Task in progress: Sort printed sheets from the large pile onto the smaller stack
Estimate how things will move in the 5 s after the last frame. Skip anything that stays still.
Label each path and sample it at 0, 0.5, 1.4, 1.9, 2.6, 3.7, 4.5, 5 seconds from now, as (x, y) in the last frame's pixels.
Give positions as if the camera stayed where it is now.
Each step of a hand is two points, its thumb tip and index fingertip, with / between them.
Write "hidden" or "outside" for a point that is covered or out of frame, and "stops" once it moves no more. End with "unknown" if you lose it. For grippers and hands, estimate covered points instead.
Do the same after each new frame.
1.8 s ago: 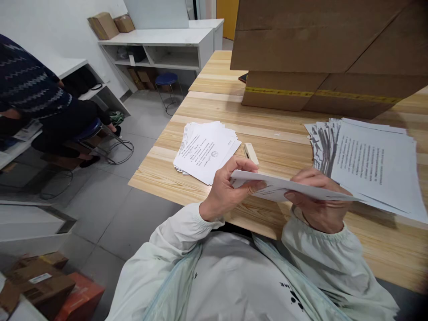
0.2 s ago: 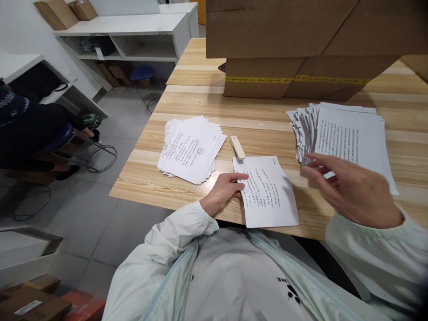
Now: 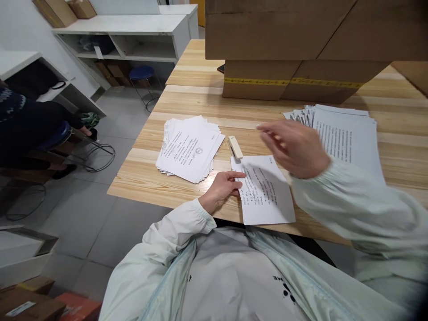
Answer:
printed paper sheets: (265, 189) (259, 203) (298, 174) (339, 142) stops
printed sheet with round seal: (192, 149) (192, 149) (192, 149) (192, 149) (185, 143) (185, 142) (184, 143) (194, 150)
left hand: (243, 186)/(247, 177) (243, 185)/(246, 176) (227, 180)/(232, 172) (201, 172)/(198, 163) (199, 164)/(194, 160) (201, 160)/(193, 155) (189, 156)/(189, 160) (187, 160)/(182, 154)
right hand: (261, 135)/(254, 132) (221, 138)/(219, 130) unknown

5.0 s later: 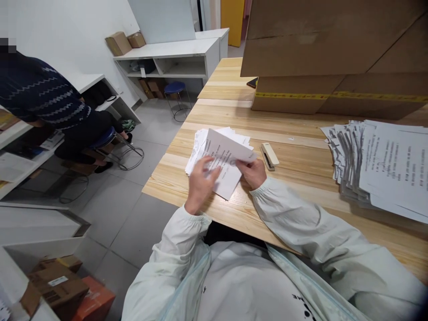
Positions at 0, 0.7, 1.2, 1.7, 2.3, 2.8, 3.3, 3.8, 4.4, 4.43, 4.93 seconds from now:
printed sheet with round seal: (226, 159) (344, 165) (261, 190) (297, 178) (306, 193) (308, 193) (307, 202) (311, 217) (306, 207) stops
left hand: (217, 167)/(212, 161) (213, 170)/(218, 166) (224, 168)/(236, 169) (261, 182)/(266, 181) (286, 191)/(276, 184) (297, 194)/(282, 186) (274, 205)/(263, 199) (274, 199)/(276, 194) (272, 192)/(276, 186) (272, 192)/(277, 186) (274, 185)/(279, 179)
right hand: (233, 161)/(234, 162) (328, 156)/(309, 172) (276, 174)/(275, 188) (293, 185)/(302, 181) (305, 192)/(320, 191) (303, 194)/(315, 192) (318, 190)/(321, 188) (335, 155)/(328, 155) (286, 142)/(286, 144) (285, 141)/(285, 144) (252, 135)/(249, 139)

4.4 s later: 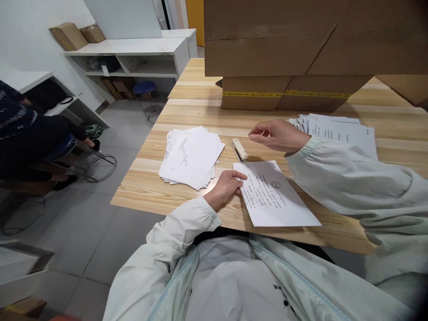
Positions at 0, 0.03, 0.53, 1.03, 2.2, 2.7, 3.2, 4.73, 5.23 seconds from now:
printed sheet with round seal: (271, 194) (271, 194) (272, 197) (270, 195) hidden (341, 152) stops
white sheet with handwriting: (192, 157) (192, 157) (192, 157) (192, 157) (192, 157) (192, 157) (190, 151) stops
left hand: (244, 185)/(247, 179) (244, 185)/(247, 179) (245, 178)/(249, 172) (245, 180)/(247, 172) (200, 182)/(199, 175) (202, 185)/(200, 175) (206, 169)/(198, 167) (192, 164)/(195, 161) (191, 164)/(191, 162)
right hand: (250, 138)/(250, 140) (248, 137)/(249, 140) (222, 134)/(220, 137) (220, 133)/(218, 130) unknown

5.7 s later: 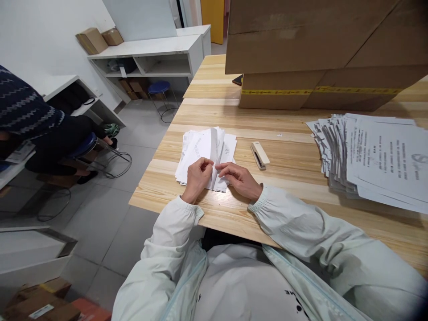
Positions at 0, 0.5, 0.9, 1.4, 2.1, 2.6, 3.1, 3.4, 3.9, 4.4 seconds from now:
white sheet with handwriting: (203, 152) (203, 152) (206, 154) (223, 175) (271, 182) (300, 179) (286, 194) (294, 191) (293, 221) (300, 205)
left hand: (211, 166)/(214, 167) (214, 167)/(213, 171) (210, 167)/(215, 163) (173, 168)/(168, 161) (212, 180)/(221, 176) (254, 183)/(251, 181) (267, 197)/(260, 186) (272, 193)/(263, 175) (277, 218)/(284, 210) (274, 197)/(282, 190)
right hand: (226, 175)/(220, 179) (227, 165)/(222, 156) (222, 152)/(219, 160) (241, 171)/(238, 168) (285, 173)/(279, 178) (293, 189)/(298, 179) (280, 191)/(285, 183) (295, 187)/(296, 187) (303, 198)/(304, 203) (287, 149)/(285, 153)

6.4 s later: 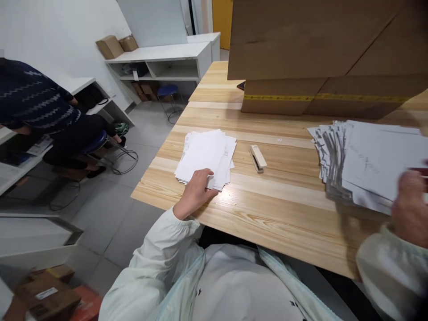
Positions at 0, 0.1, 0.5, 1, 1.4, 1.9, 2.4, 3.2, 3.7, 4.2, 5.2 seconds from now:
blank-backed white sheet: (202, 155) (202, 155) (202, 155) (202, 155) (203, 152) (202, 154) (201, 155) (199, 155) (201, 153) (201, 156) (235, 216)
left hand: (213, 190)/(215, 175) (210, 190)/(213, 175) (210, 184)/(211, 174) (204, 180)/(213, 173) (192, 170)/(195, 161) (205, 181)/(205, 172) (209, 190)/(210, 175) (193, 172)/(191, 181) (199, 172)/(196, 180) (204, 182)/(205, 171) (212, 191)/(225, 189)

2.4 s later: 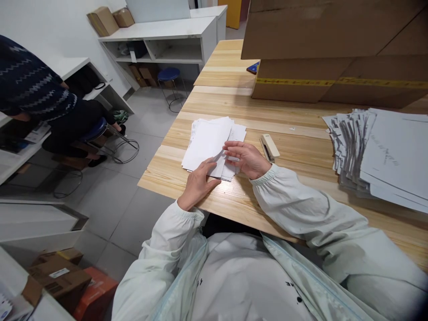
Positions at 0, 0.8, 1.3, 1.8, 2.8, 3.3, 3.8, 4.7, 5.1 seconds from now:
blank-backed white sheet: (209, 144) (207, 143) (208, 142) (209, 145) (245, 206) (259, 182) (311, 191) (308, 181) (291, 213)
printed form sheet: hidden hidden hidden hidden (246, 169) (219, 167) hidden hidden hidden
left hand: (218, 180)/(219, 165) (202, 161)/(200, 171) (208, 161)/(204, 170) (214, 172)/(214, 160) (227, 180)/(238, 178) (224, 173)/(236, 178) (279, 191)/(283, 190) (283, 182)/(257, 152) (278, 199)/(262, 170)

